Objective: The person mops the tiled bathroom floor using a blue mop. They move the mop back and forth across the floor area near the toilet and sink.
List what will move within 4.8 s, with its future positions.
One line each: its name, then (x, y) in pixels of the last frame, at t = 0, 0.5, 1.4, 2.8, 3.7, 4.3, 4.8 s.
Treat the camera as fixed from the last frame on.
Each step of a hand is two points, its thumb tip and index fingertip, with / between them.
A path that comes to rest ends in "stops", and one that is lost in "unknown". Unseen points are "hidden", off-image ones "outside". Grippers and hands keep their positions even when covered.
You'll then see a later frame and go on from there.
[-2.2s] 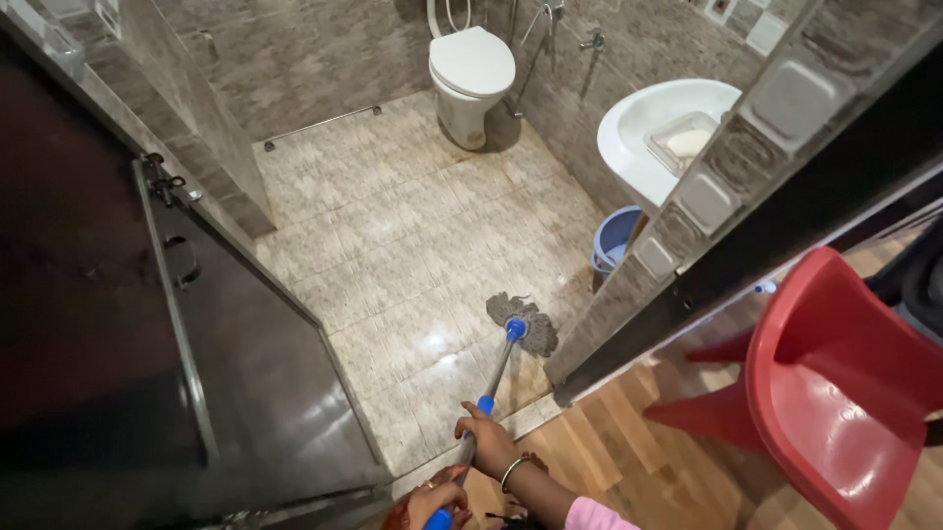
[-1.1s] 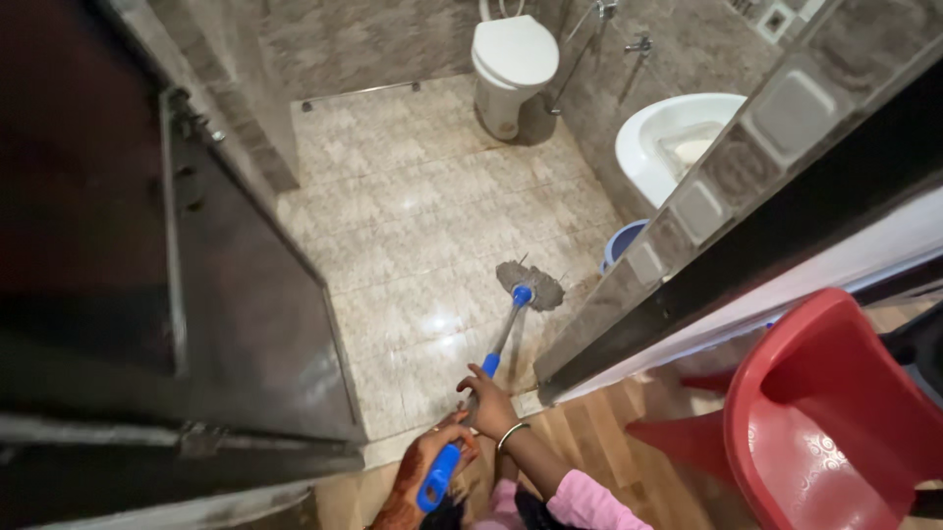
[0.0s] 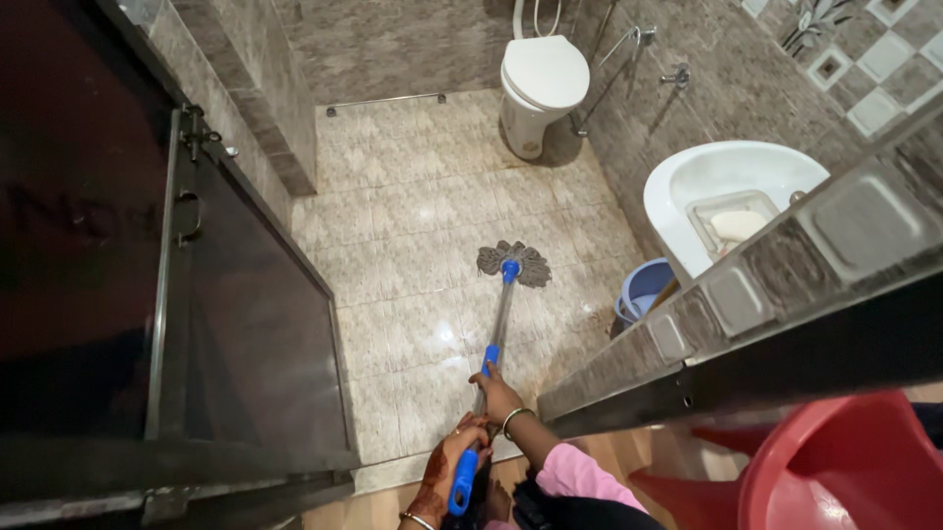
blue mop with grey string head: (492, 353) (432, 457) (434, 353) (404, 356) (373, 500) (375, 374) (381, 429)
left hand: (486, 450)/(483, 443) outside (435, 441)/(430, 435) (418, 441)/(412, 435) outside (401, 459)/(396, 451) outside
right hand: (480, 417)/(472, 381) (403, 523)/(404, 488) (421, 411)/(416, 375) (407, 418)/(397, 374) outside (379, 423)/(381, 411) (381, 482)/(379, 469)

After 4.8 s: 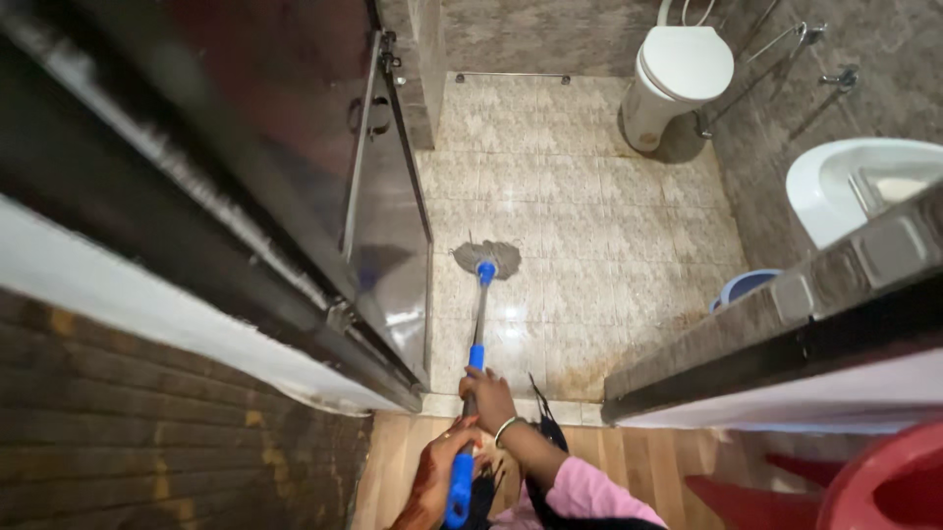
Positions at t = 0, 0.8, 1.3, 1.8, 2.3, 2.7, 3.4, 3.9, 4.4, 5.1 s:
blue mop with grey string head: (476, 356) (481, 374) (530, 324) (484, 417) (525, 368) (587, 326) (513, 412) (601, 329) (619, 339) (589, 355)
left hand: (476, 462)/(480, 446) (452, 479)/(458, 481) (541, 413)/(537, 408) (421, 522)/(422, 525) (483, 460)/(484, 463) (580, 418)/(581, 410) (426, 482)/(450, 481) (577, 365)/(584, 377) (602, 414)/(598, 399) (580, 414)/(567, 412)
right hand: (463, 407)/(464, 395) (462, 420)/(462, 416) (522, 369)/(524, 363) (442, 461)/(447, 450) (489, 424)/(500, 403) (566, 390)/(569, 363) (455, 447)/(473, 432) (563, 364)/(569, 350) (579, 370)/(586, 353) (550, 382)/(558, 369)

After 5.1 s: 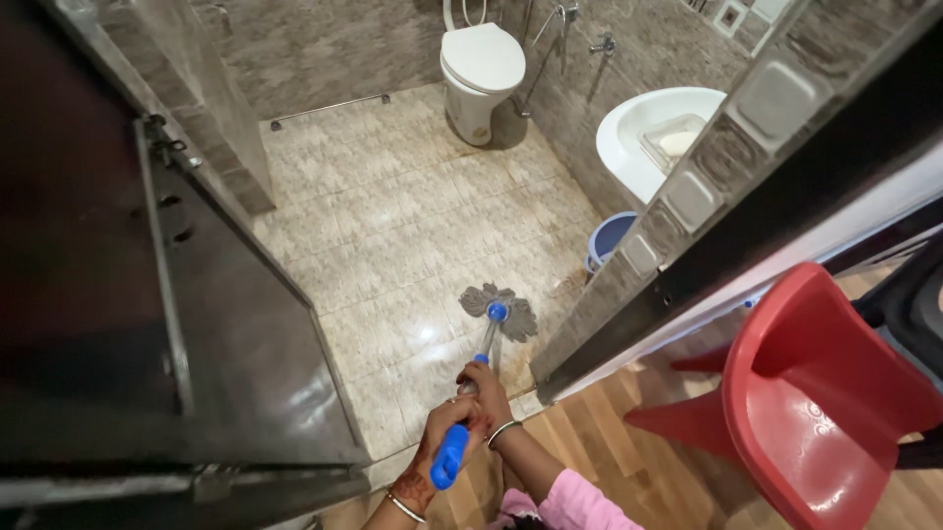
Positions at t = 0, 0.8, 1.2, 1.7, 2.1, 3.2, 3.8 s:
blue mop with grey string head: (482, 359) (504, 330) (481, 388) (521, 319) (515, 330) (458, 319) (447, 356)
left hand: (488, 421)/(475, 425) (516, 400)/(503, 398) (469, 470)/(445, 467) (525, 386)/(508, 385) (512, 404)/(495, 403) (469, 380)/(454, 390) (455, 428)/(439, 439)
right hand: (461, 395)/(464, 380) (488, 375)/(489, 353) (452, 422)/(459, 404) (504, 337)/(500, 341) (498, 356)/(494, 350) (452, 362)/(446, 348) (435, 397)/(433, 382)

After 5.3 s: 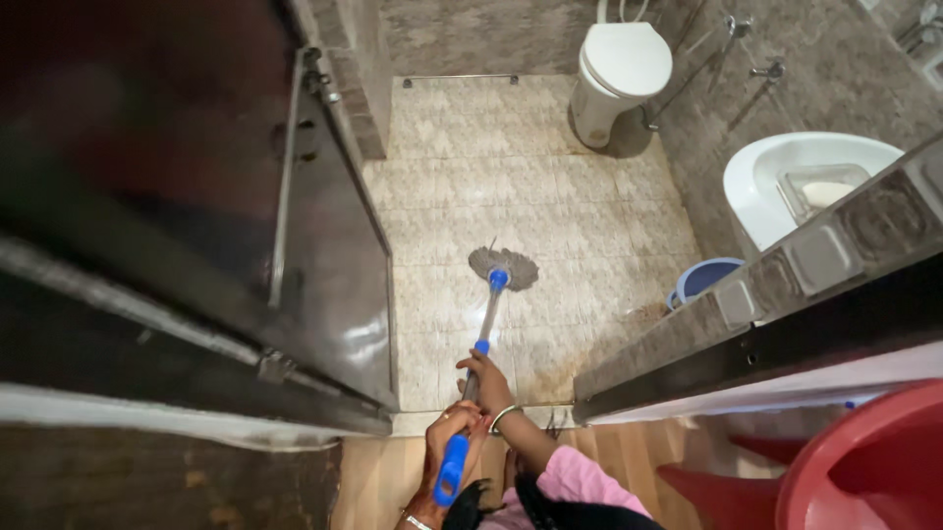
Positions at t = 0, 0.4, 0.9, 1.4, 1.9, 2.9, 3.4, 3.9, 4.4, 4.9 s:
blue mop with grey string head: (482, 347) (449, 418) (465, 336) (463, 338) (425, 423) (443, 338) (432, 412) (462, 325) (482, 325) (456, 408)
left hand: (488, 420)/(477, 427) (459, 501)/(448, 520) (477, 401)/(473, 406) (478, 401)/(469, 413) (426, 497)/(420, 512) (464, 414)/(453, 423) (418, 510)/(397, 512) (461, 397)/(448, 402) (484, 402)/(471, 406) (428, 500)/(409, 497)
right hand: (468, 379)/(460, 369) (448, 455)/(441, 450) (457, 369)/(455, 366) (458, 381)/(454, 372) (414, 459)/(418, 457) (441, 387)/(440, 370) (411, 456)/(415, 438) (443, 372)/(450, 355) (473, 361)/(472, 352) (424, 454)/(431, 427)

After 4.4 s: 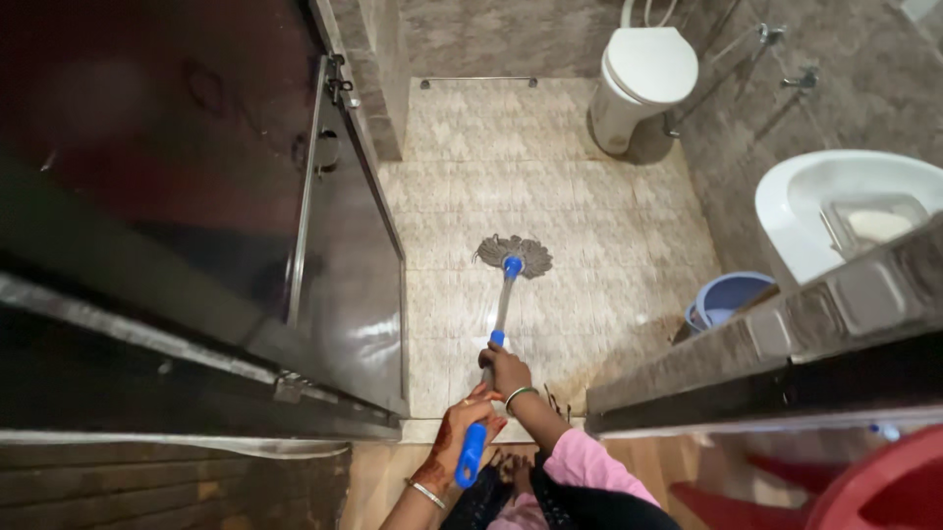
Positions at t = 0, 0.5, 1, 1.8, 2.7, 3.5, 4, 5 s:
blue mop with grey string head: (497, 339) (471, 426) (526, 340) (525, 402) (618, 324) (543, 403) (614, 333) (486, 404)
left hand: (500, 421)/(487, 426) (442, 522)/(423, 519) (515, 406)/(496, 410) (492, 496)/(470, 490) (611, 397)/(601, 394) (505, 485)/(484, 474) (607, 407)/(594, 404) (457, 494)/(443, 492)
right hand: (485, 374)/(484, 364) (437, 472)/(445, 444) (493, 387)/(503, 356) (488, 439)/(497, 416) (582, 364)/(589, 344) (500, 418)/(510, 417) (593, 349)/(589, 345) (458, 433)/(461, 426)

